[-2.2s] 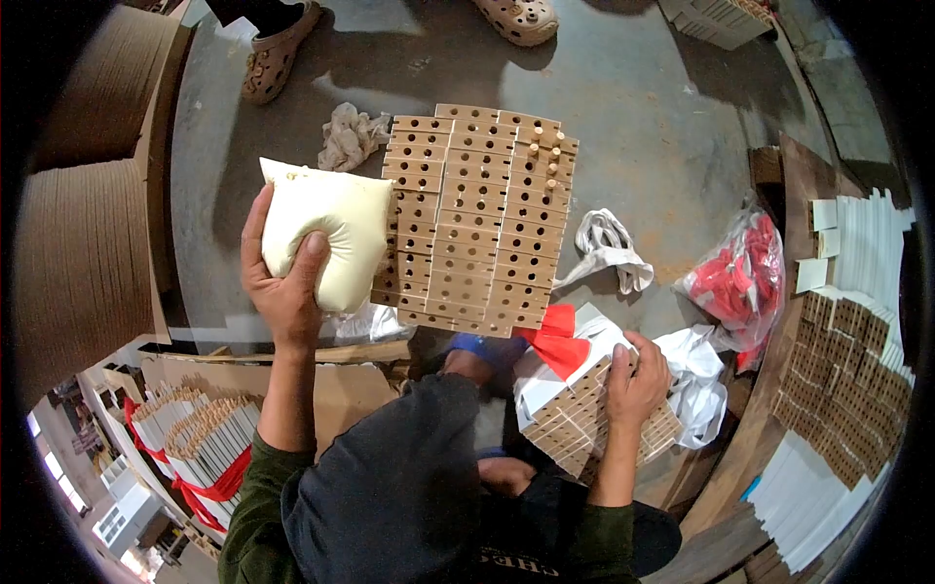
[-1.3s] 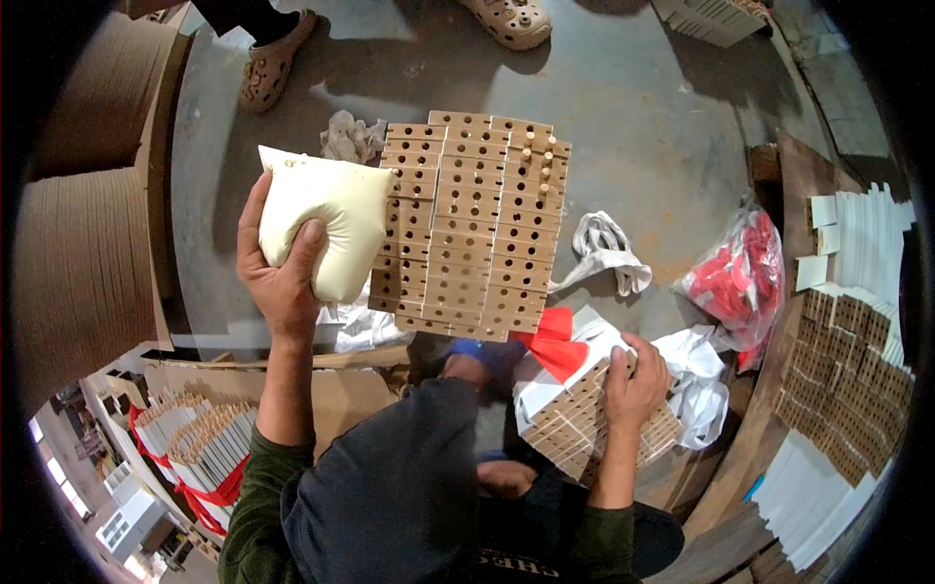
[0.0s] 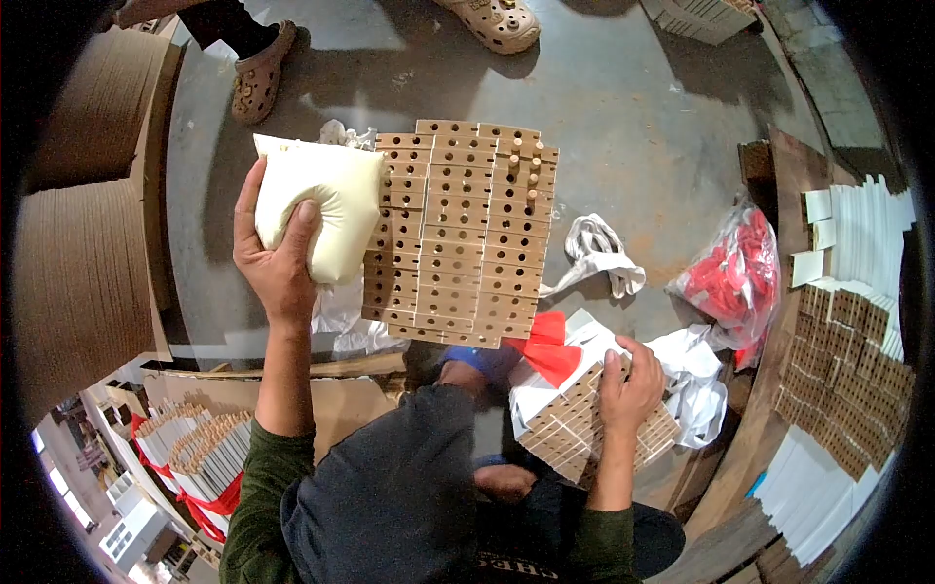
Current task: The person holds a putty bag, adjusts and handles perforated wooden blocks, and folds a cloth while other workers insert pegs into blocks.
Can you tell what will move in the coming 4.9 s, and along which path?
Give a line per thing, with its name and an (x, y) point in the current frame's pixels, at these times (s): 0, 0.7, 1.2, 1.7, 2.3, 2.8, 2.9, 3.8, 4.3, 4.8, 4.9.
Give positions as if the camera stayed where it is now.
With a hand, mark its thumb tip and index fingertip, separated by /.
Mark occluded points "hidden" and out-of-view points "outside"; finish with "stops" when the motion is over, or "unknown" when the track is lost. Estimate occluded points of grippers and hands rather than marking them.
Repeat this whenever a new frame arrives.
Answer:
pale yellow putty bag: (317, 203) (320, 189) (328, 185) (226, 265) (164, 571) outside outside outside outside outside outside
left hand: (309, 205)/(269, 164) (315, 184)/(273, 146) (322, 180)/(283, 140) (214, 263)/(241, 201) (135, 570)/(139, 540) outside outside outside outside outside outside
right hand: (611, 352)/(625, 342) (610, 352)/(624, 342) (610, 352)/(625, 342) (611, 356)/(626, 344) (545, 569)/(548, 555) outside outside outside outside outside outside

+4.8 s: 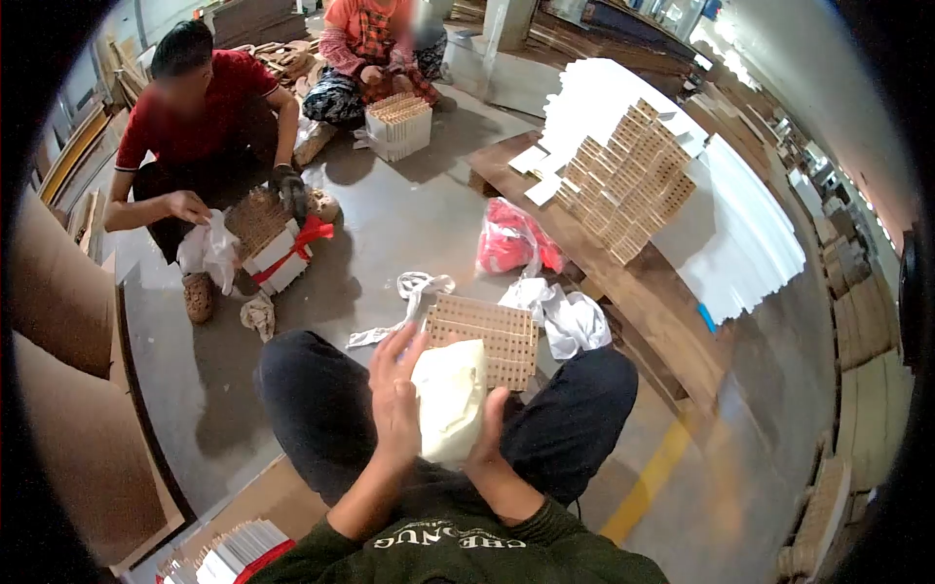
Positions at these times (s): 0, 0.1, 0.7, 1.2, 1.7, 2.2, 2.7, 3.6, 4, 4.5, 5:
pale yellow putty bag: (449, 400) (451, 397) (438, 392) (437, 392) (440, 392) (433, 401) (437, 393) (341, 367) (237, 331) (212, 303) (212, 326)
long white cloth strip: (415, 295) (415, 295) (415, 295) (415, 295) (415, 295) (415, 295) (415, 295) (415, 295) (415, 295) (386, 307) (291, 335)
left hand: (407, 382)/(423, 342) (413, 394)/(414, 344) (446, 427)/(418, 381) (452, 418)/(429, 379) (444, 410)/(418, 379) (438, 409)/(425, 385) (440, 403)/(426, 375) (276, 350)/(338, 311) (192, 324)/(245, 276) (207, 320)/(240, 300) (198, 328)/(226, 309)
right hand: (508, 385)/(453, 346) (496, 394)/(456, 350) (456, 397)/(460, 369) (468, 387)/(467, 361) (479, 373)/(484, 342) (468, 381)/(468, 374) (541, 348)/(519, 334) (554, 353)/(559, 357) (431, 298)/(447, 273) (387, 309)/(389, 297) (399, 284)/(419, 254)

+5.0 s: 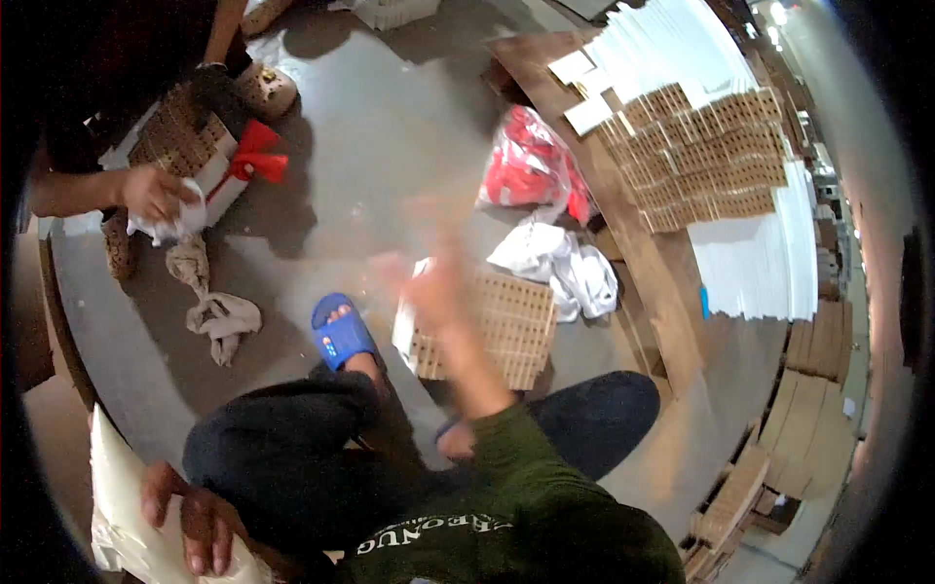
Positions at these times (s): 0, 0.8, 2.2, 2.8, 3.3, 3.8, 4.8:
pale yellow putty bag: (146, 518) (174, 525) (113, 317) (117, 362) (136, 329) (318, 300) (384, 266)
bundle of perforated wooden boards with white tie: (489, 327) (457, 310) (426, 253) (422, 256) (423, 256) (427, 255) (409, 229)
left hand: (132, 522)/(143, 483) (158, 518)/(161, 469) (95, 296)/(119, 279) (89, 337)/(122, 254) (106, 297)/(155, 221) (278, 270)/(324, 220) (386, 225)/(416, 212)
right hand: (392, 271)/(427, 218) (514, 346)/(483, 328) (475, 292)/(495, 286) (342, 237)/(387, 170) (369, 225)/(400, 159) (477, 331)/(494, 259) (449, 307)/(457, 280)

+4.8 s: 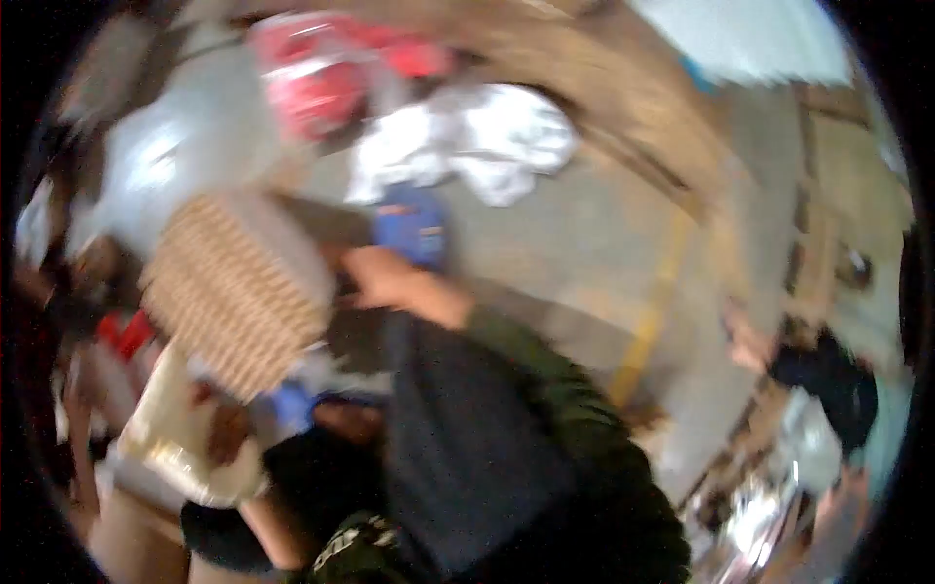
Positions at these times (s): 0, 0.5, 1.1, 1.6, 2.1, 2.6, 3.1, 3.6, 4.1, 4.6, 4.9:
pale yellow putty bag: (183, 434) (194, 414) (209, 390) (240, 367) (254, 364) (252, 361) (250, 363) (240, 357) (232, 349) (228, 341) (225, 337)
left hand: (146, 419)/(180, 323) (208, 328)/(246, 265) (151, 402)/(186, 318) (236, 376)/(203, 314) (268, 370)/(208, 320) (266, 365)/(202, 326) (264, 365)/(200, 326) (255, 358)/(190, 323) (249, 348)/(184, 318) unknown
right hand: (347, 300)/(335, 264) (347, 287)/(357, 270) (347, 276)/(357, 264) (353, 272)/(359, 262) stops

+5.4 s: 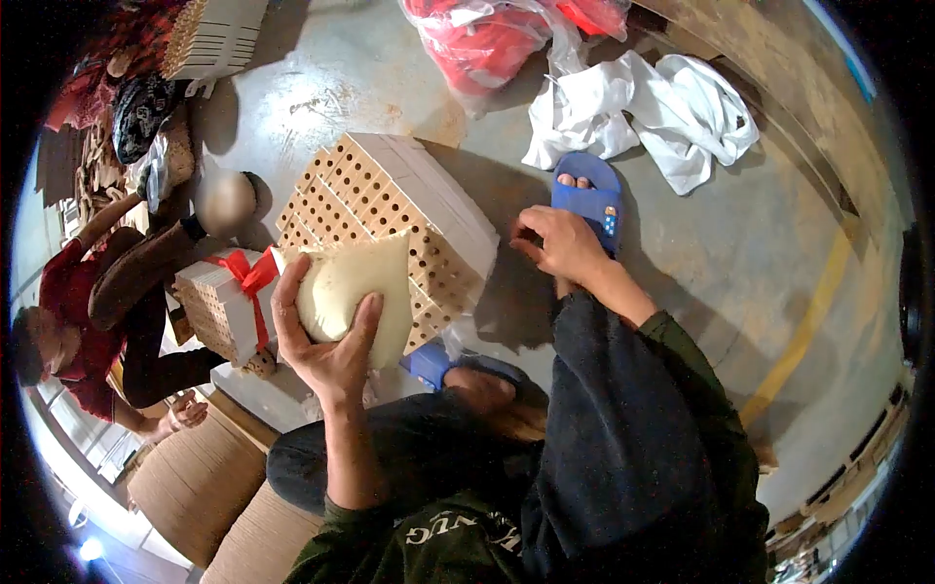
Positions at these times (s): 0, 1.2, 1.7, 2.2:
pale yellow putty bag: (354, 296) (345, 276) (338, 271) (328, 264)
left hand: (370, 296)/(302, 261) (368, 271)/(303, 235) (360, 263)/(296, 228) (345, 257)/(284, 223)

